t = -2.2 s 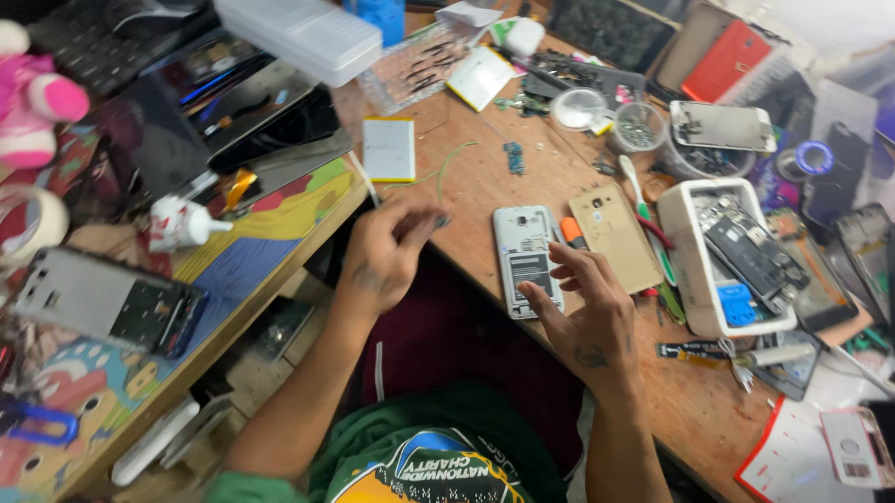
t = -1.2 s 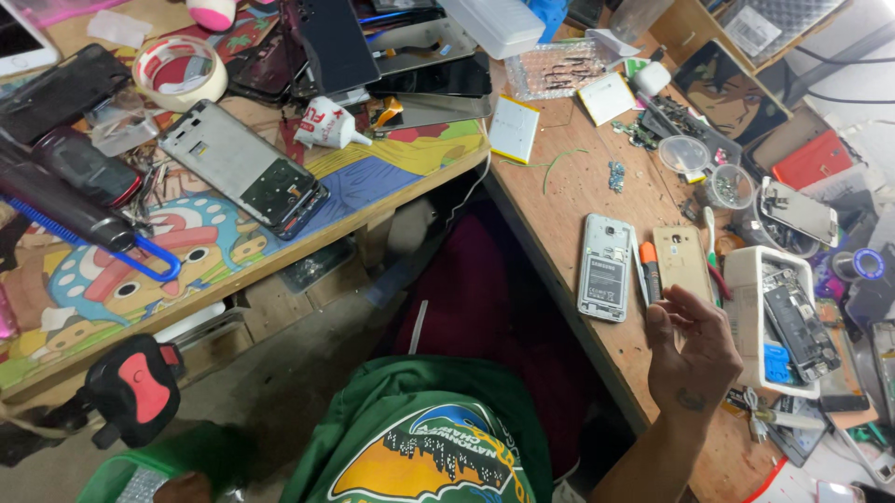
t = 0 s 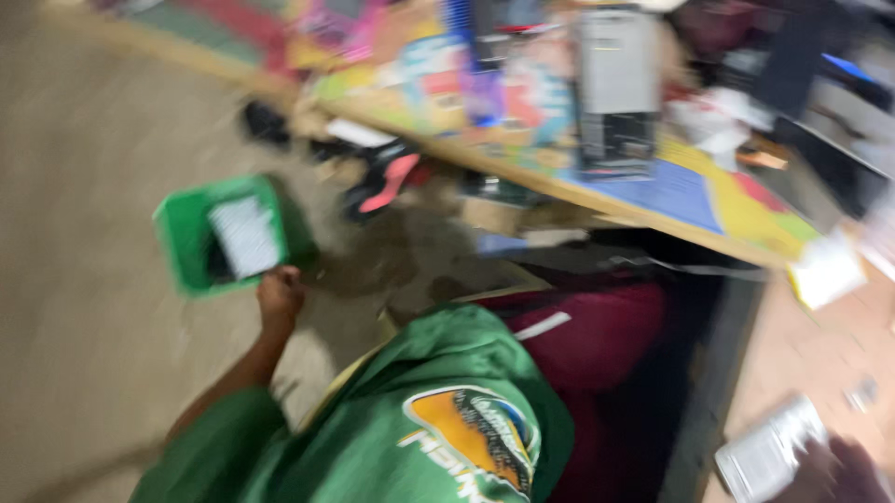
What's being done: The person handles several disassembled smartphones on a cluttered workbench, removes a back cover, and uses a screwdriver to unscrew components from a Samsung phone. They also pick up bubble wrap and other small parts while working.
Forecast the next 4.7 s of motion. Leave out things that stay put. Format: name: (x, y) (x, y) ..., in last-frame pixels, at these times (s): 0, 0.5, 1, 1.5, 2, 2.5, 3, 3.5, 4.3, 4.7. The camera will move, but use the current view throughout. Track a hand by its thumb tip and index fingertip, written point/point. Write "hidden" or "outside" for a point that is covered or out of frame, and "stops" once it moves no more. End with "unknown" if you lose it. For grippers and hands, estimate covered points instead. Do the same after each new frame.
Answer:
white Samsung phone with exposed battery: (769, 447) (769, 447) (769, 447) (769, 447) (781, 462) (807, 492) (778, 495) (780, 493) (758, 485) (760, 491)
left hand: (306, 254)/(304, 257) (673, 376)/(680, 375) (735, 431)/(756, 431) (791, 400)/(821, 375) (757, 438)/(769, 404) (767, 493)/(793, 478) (768, 491)/(768, 480) outside/(797, 502) (795, 437)/(786, 497) (780, 499)/(775, 477)
right hand: (849, 426)/(852, 417) (749, 442)/(782, 442) (758, 455)/(796, 463) (693, 446)/(770, 473) (697, 460)/(787, 488) outside outside outside outside outside

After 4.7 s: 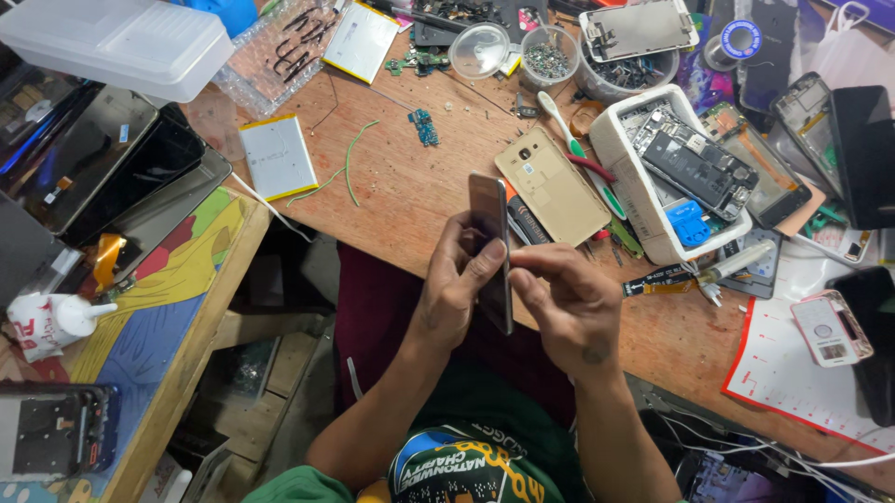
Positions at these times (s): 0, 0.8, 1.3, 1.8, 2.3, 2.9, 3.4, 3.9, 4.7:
white Samsung phone with exposed battery: (491, 253) (504, 246) (507, 244) (514, 241) (512, 243) (509, 244) (478, 252) (482, 260) (428, 238)
left hand: (492, 245)/(495, 213) (535, 276)/(494, 193) (530, 281)/(482, 190) (534, 281)/(483, 190) (533, 282)/(481, 190) (534, 278)/(486, 190) (463, 245)/(510, 209) (441, 233)/(515, 225) (389, 217)/(461, 212)
right hand: (514, 279)/(514, 257) (554, 257)/(544, 259) (558, 253)/(551, 258) (563, 252)/(554, 256) (563, 249)/(553, 253) (558, 248)/(551, 252) (539, 246)/(537, 234) (576, 238)/(563, 238) (524, 256)/(538, 232)

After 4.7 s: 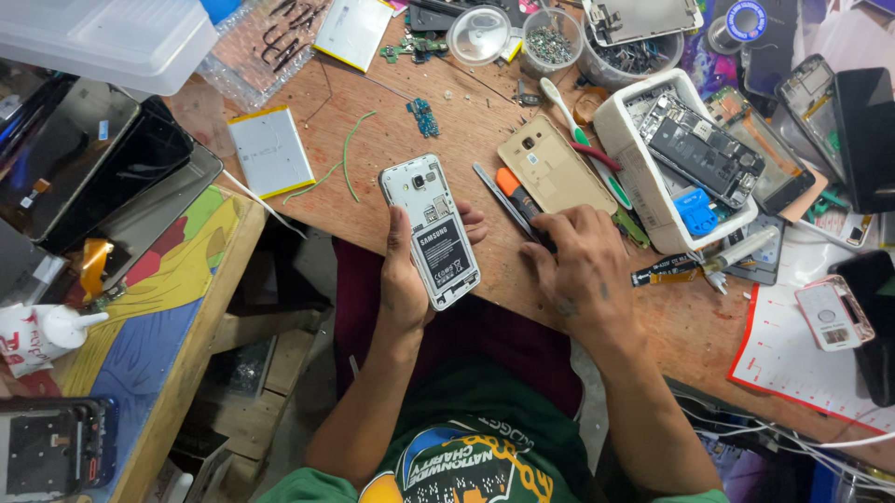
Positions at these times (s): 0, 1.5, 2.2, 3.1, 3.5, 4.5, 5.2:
white Samsung phone with exposed battery: (429, 232) (416, 233) (348, 217) (354, 242) (370, 250) (512, 246) (475, 237)
gold phone back cover: (557, 170) (557, 170) (493, 143) (410, 200) stops
red-handled precision screwdriver: hidden (568, 185) (568, 185) (568, 185) (568, 185) (591, 178) (623, 220)
orange and black utility knife: (522, 201) (554, 210) hidden (552, 194) stops
metal tweezers: (501, 200) (501, 200) hidden (489, 198) (495, 212) (558, 253) (558, 253)
left hand: (388, 211)/(462, 203) (374, 218)/(436, 192) (309, 209)/(355, 168) (320, 229)/(367, 197) (340, 230)/(387, 208) (525, 290)/(500, 197) (493, 270)/(463, 204)
right hand: (527, 247)/(541, 222) (559, 234)/(579, 208) (483, 187)/(489, 159) (538, 235)/(538, 207) (533, 221)/(538, 208) (602, 211)/(600, 189) (638, 221)/(657, 207)

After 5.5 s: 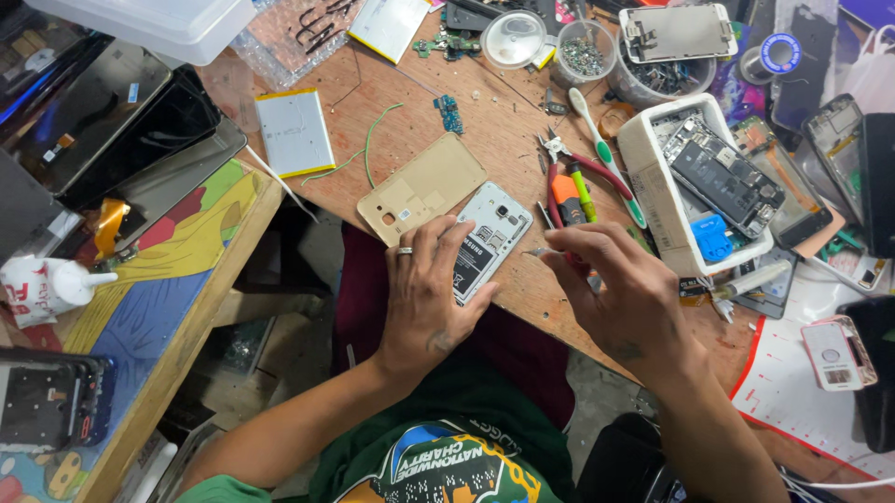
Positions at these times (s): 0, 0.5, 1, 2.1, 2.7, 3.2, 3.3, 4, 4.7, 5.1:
white Samsung phone with exposed battery: (480, 245) (480, 244) (480, 248) (487, 255) (504, 265) (503, 265) (503, 264) (517, 265) stops
red-handled precision screwdriver: (562, 256) (566, 198) (521, 166) (535, 184) (577, 194) (573, 200) (571, 193) (596, 203) (588, 195) (601, 192)
left hand: (494, 290)/(468, 222) (499, 285)/(464, 221) (500, 294)/(465, 223) (497, 291)/(468, 225) (498, 289)/(466, 225) (499, 288)/(466, 224) (499, 288)/(465, 223) (499, 287)/(478, 225) (511, 226)/(500, 184) (512, 226)/(502, 183)
right hand: (547, 259)/(557, 229) (537, 220)/(591, 159) (516, 189)/(563, 138) (504, 190)/(542, 142) (513, 183)/(547, 137) (518, 174)/(540, 129) (527, 171)/(545, 125) (524, 176)/(540, 141) (525, 177)/(542, 136) (527, 174)/(548, 132)

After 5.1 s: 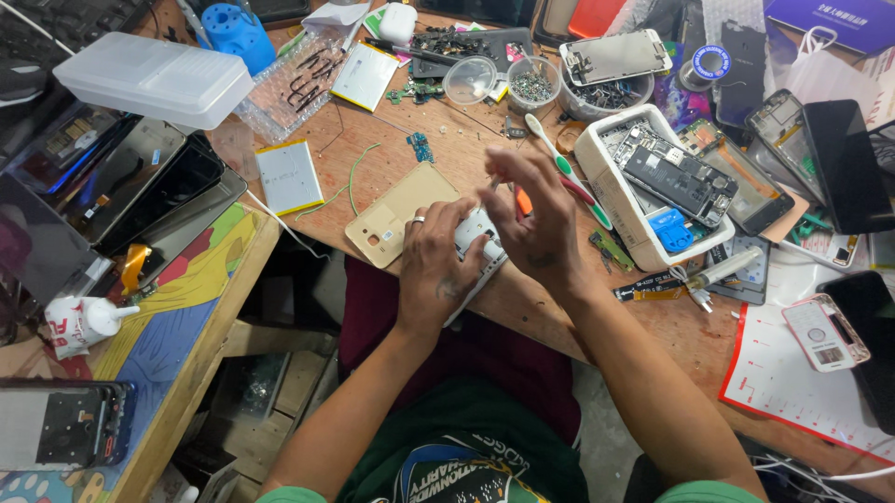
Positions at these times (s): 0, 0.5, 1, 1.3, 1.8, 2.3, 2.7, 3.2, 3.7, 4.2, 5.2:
red-handled precision screwdriver: (496, 179) (495, 184) (505, 179) (516, 176) (535, 163) (580, 145) (595, 139) (518, 185) (484, 205) (476, 210) (471, 211)
left hand: (486, 240)/(472, 202) (485, 237)/(471, 202) (482, 223)/(474, 203) (482, 205)/(477, 209) (485, 202)/(475, 206) (521, 84)/(500, 89) (507, 59)/(508, 55) (489, 291)/(458, 227) (494, 285)/(446, 224) stops
right hand: (487, 190)/(496, 150) (486, 187)/(497, 142) (506, 176)/(525, 130) (517, 175)/(537, 131) (537, 163)/(567, 117) (580, 149)/(619, 102) (582, 151)/(619, 105) (509, 198)/(526, 158) (480, 218)/(486, 181) (476, 214)/(483, 177) (462, 227)/(465, 190)

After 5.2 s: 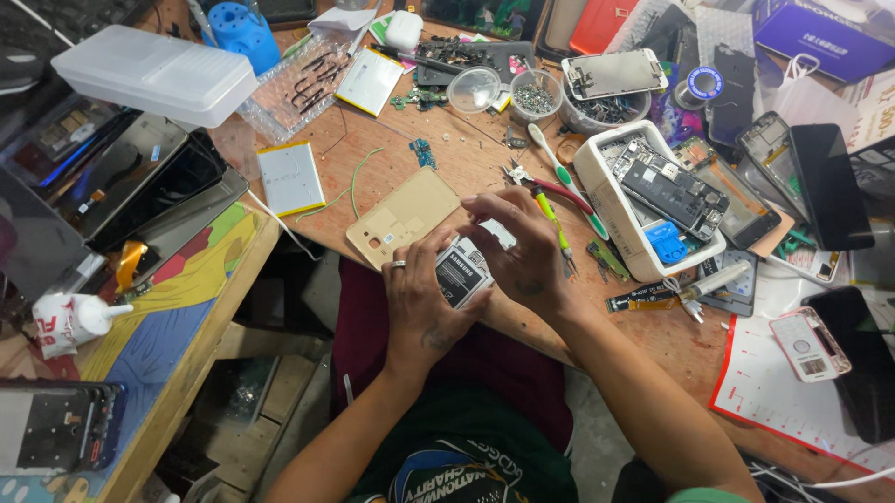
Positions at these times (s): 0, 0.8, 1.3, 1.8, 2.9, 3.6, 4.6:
left hand: (492, 293)/(447, 228) (552, 492)/(574, 472) outside (564, 400)/(589, 424) (466, 265)/(453, 242) (463, 255)/(454, 240) (463, 253)/(453, 240)

